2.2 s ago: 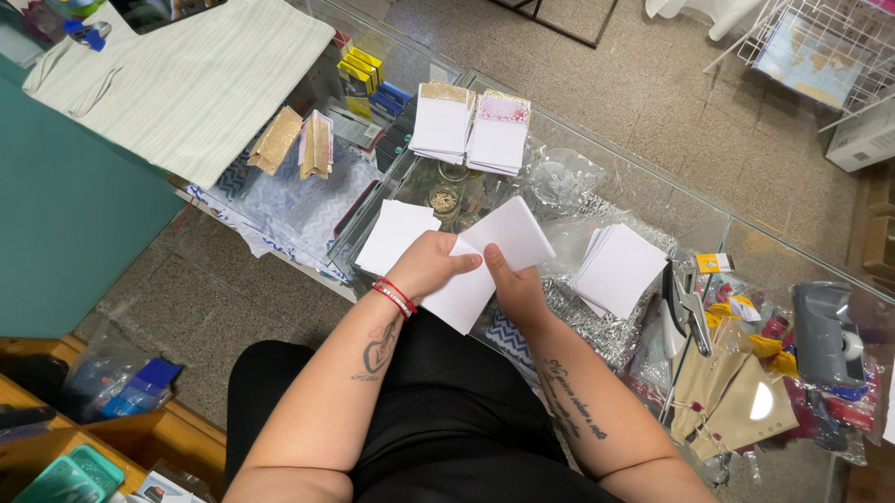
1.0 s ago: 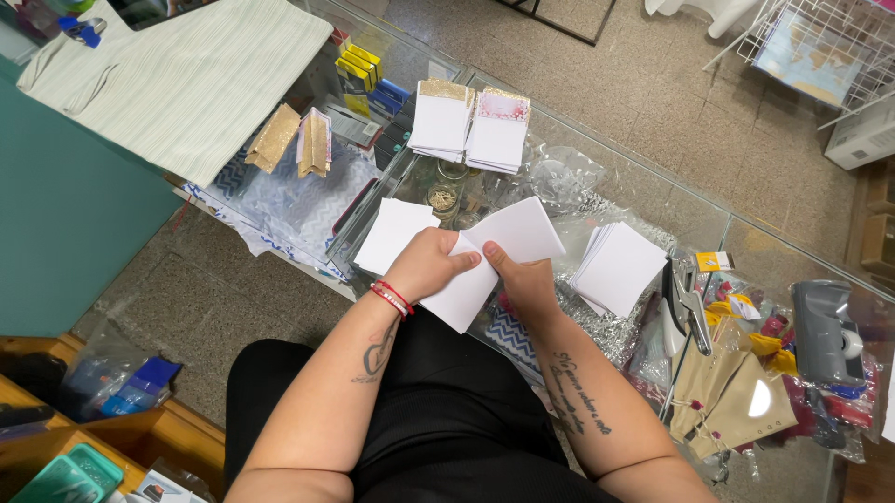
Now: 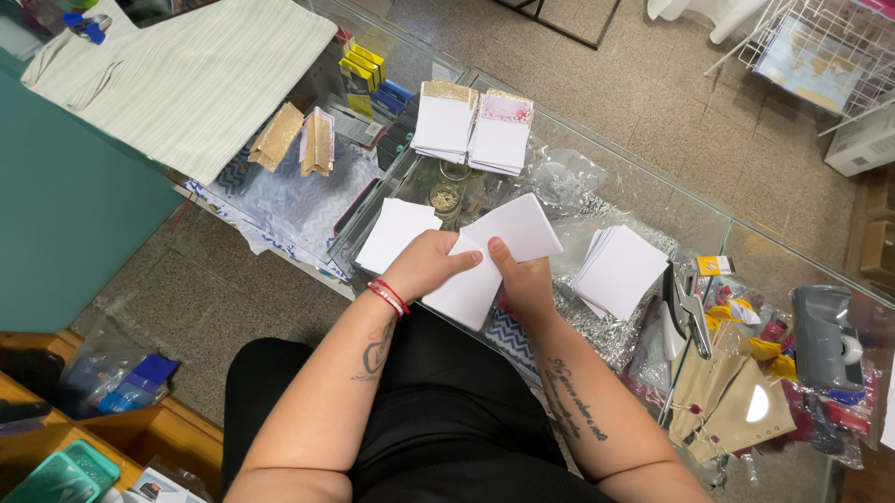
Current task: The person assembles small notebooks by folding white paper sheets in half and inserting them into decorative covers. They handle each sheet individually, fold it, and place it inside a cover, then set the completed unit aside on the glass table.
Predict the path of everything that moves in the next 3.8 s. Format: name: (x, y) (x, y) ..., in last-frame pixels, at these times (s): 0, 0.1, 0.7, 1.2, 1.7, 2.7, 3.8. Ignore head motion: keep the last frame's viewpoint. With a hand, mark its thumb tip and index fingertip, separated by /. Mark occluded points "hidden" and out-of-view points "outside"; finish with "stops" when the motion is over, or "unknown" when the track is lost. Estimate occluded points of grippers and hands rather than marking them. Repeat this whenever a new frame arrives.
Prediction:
bunch of white paper sheets: (464, 288) (469, 278) (470, 240) (473, 236) (466, 274) (457, 294) (460, 293)
small pad of white paper: (516, 231) (518, 227) (487, 236) (489, 232) (495, 251) (504, 236) (519, 233)
left hand: (475, 260)/(466, 270) (478, 256)/(477, 259) (483, 237)/(481, 232) (475, 231)/(477, 223) (466, 251)/(471, 243) (477, 262)/(476, 273) (476, 262)/(474, 272)
right hand: (486, 231)/(489, 237) (498, 229)/(492, 229) (478, 255)/(502, 202) (455, 286)/(493, 203) (483, 248)/(499, 207) (476, 236)/(478, 245) (482, 235)/(489, 241)

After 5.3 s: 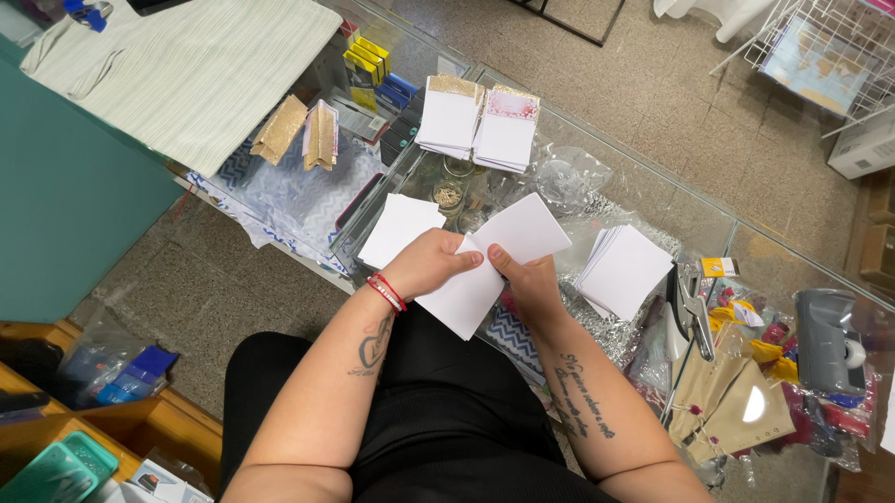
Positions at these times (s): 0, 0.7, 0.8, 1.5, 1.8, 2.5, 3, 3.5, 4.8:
bunch of white paper sheets: (461, 293) (461, 297) (461, 295) (482, 235) (475, 223) (474, 249) (463, 287) (460, 290) (487, 217)
small pad of white paper: (523, 232) (524, 228) (523, 225) (545, 216) (533, 216) (539, 225) (510, 242) (504, 235) (511, 235)
left hand: (478, 262)/(473, 275) (478, 264)/(475, 273) (479, 261)/(472, 274) (463, 247)/(469, 206) (464, 225)/(470, 200) (478, 255)/(471, 246) (474, 252)/(457, 271) (472, 250)/(462, 265) (480, 226)/(481, 221)
right hand: (485, 234)/(495, 239) (488, 236)/(496, 236) (487, 235)/(495, 231) (522, 228)/(521, 225) (498, 237)/(495, 228) (501, 232)/(512, 235) (472, 248)/(480, 241) (479, 244)/(477, 244) (498, 239)/(492, 219)

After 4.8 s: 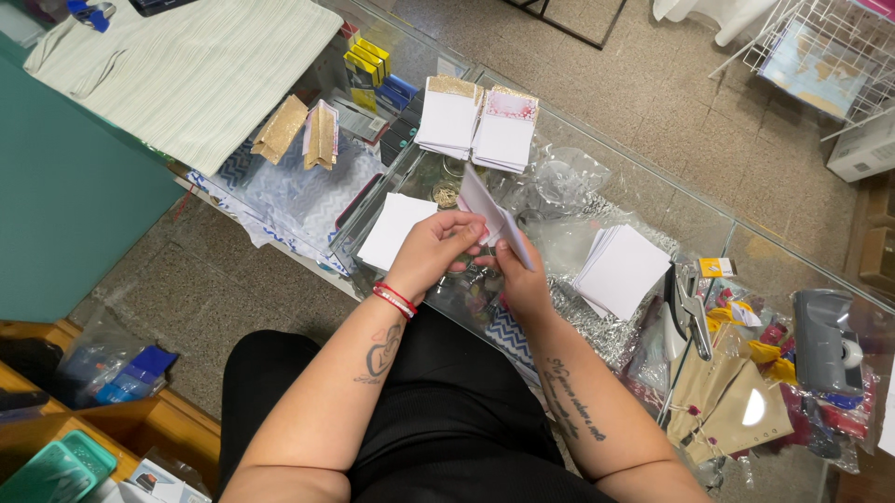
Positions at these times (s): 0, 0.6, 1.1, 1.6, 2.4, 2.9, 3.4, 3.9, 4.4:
pink patterned paper cover: hidden hidden hidden hidden hidden hidden (475, 186) (473, 193) (470, 204)
bunch of white paper sheets: (487, 217) (480, 238) (481, 245) (466, 244) (412, 224) (402, 224) stops
small pad of white paper: (510, 235) (494, 241) (488, 196) (524, 200) (519, 210) (506, 220) (477, 225) (473, 228) (490, 232)
left hand: (480, 226)/(481, 221) (451, 201)/(482, 228) (486, 252)/(480, 230) (457, 250)/(459, 214) (394, 231)/(383, 191) (501, 273)/(495, 197) (479, 215)/(470, 206) (471, 213)/(475, 212) (481, 228)/(473, 211)
right hand: (497, 239)/(492, 219) (484, 251)/(487, 212) (490, 246)/(540, 194) (547, 220)/(539, 217) (549, 223)/(542, 223) (528, 230)/(520, 233) (460, 264)/(477, 226) (480, 251)/(480, 255) (495, 239)/(495, 242)

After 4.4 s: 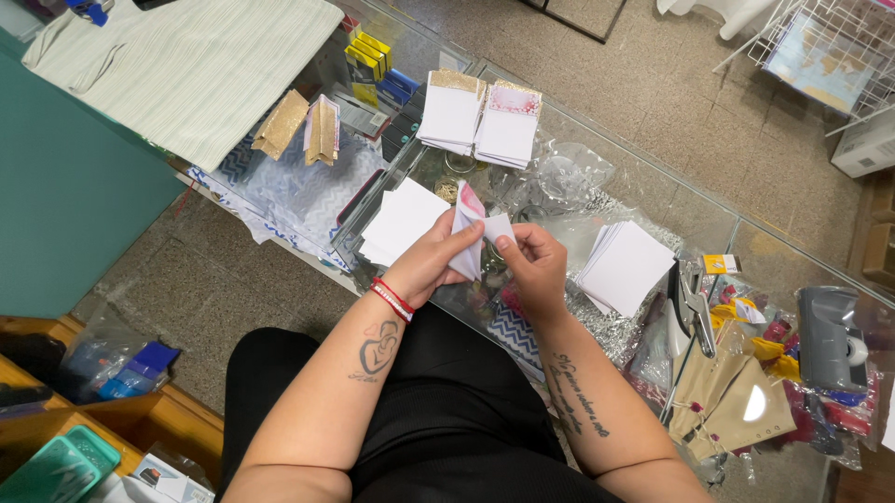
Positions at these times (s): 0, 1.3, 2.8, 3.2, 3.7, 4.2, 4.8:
pink patterned paper cover: (471, 200) hidden hidden hidden (483, 222) stops
thin bunch of white paper sheets: (467, 254) (471, 280) (412, 238) (415, 243) (398, 226) stops
small pad of white paper: (491, 228) (508, 225) (542, 202) (528, 208) (501, 260) (473, 272) (466, 265)
left hand: (482, 224)/(474, 207) (482, 249)/(484, 248) (413, 222)/(402, 214) (425, 224)/(406, 183) (478, 223)/(484, 239) (471, 235)/(477, 241) (468, 220)/(475, 218)
right hand: (496, 234)/(496, 238) (489, 234)/(498, 249) (512, 219)/(518, 226) (504, 227)/(507, 235) (481, 253)/(487, 229) (509, 240)/(486, 234) (499, 235)/(512, 208)

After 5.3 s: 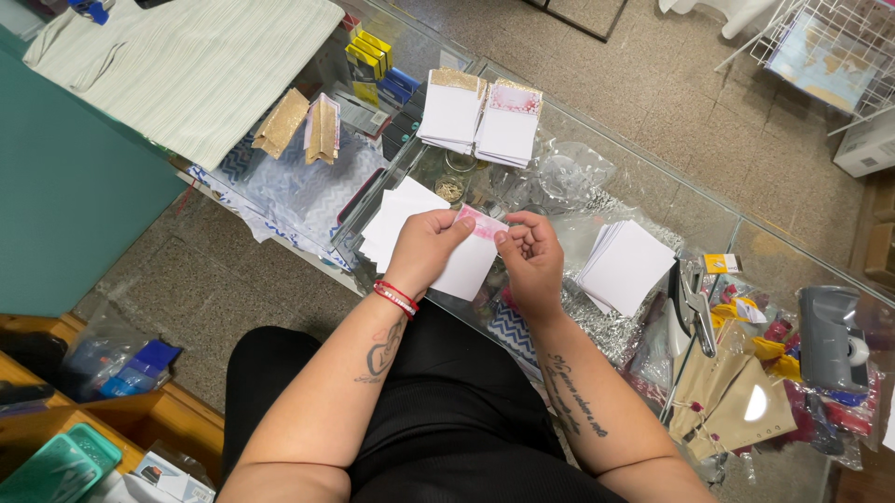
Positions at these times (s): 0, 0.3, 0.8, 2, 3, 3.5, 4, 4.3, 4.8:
pink patterned paper cover: (482, 224) (483, 224) (483, 226) (476, 228) (406, 184) (406, 179) (417, 189) (429, 198) (445, 201)
small pad of white paper: (466, 261) (466, 261) (468, 265) (459, 260) (400, 226) (404, 225) (420, 228) stops
left hand: (470, 220)/(476, 221) (471, 222)/(478, 221) (486, 225)/(491, 227) (472, 225)/(471, 227) (392, 187)/(390, 195) (394, 188)/(392, 199) (404, 201)/(393, 197) (405, 202)/(394, 188) (412, 202)/(421, 199)
right hand: (497, 231)/(505, 216) (495, 235)/(504, 221) (482, 238)/(492, 234) (488, 238)/(493, 245) stops

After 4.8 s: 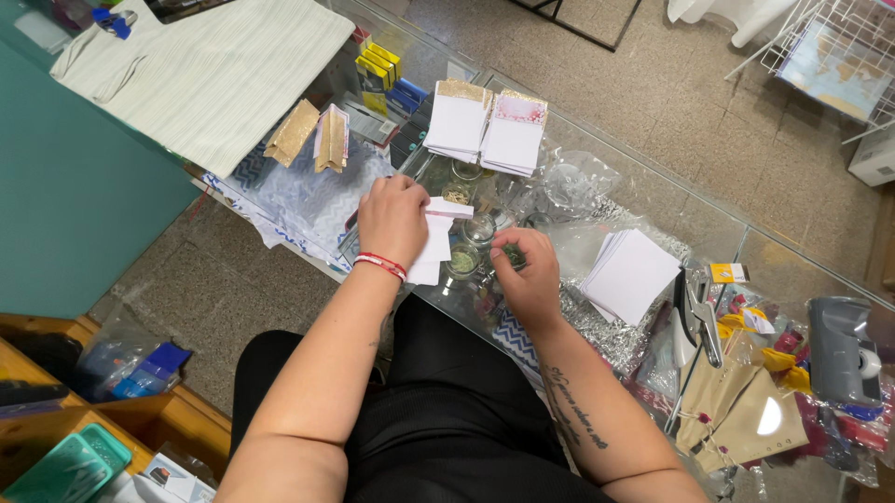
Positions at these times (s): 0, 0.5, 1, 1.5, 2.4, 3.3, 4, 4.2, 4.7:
pink patterned paper cover: (450, 208) (458, 207) (475, 216) (413, 166) (379, 153) hidden (341, 136) stops
white notepad with gold cover: (457, 119) (457, 119) (457, 119) (457, 119) (457, 119) (457, 119) (463, 117) (461, 113) (439, 102)
left hand: (418, 208)/(426, 206) (425, 204)/(442, 189) (470, 228)/(466, 215) (385, 170)/(386, 157) (373, 167)/(362, 160) (385, 143)/(386, 135) (455, 151)/(452, 139) (450, 144)/(451, 142) (407, 118)/(412, 109)

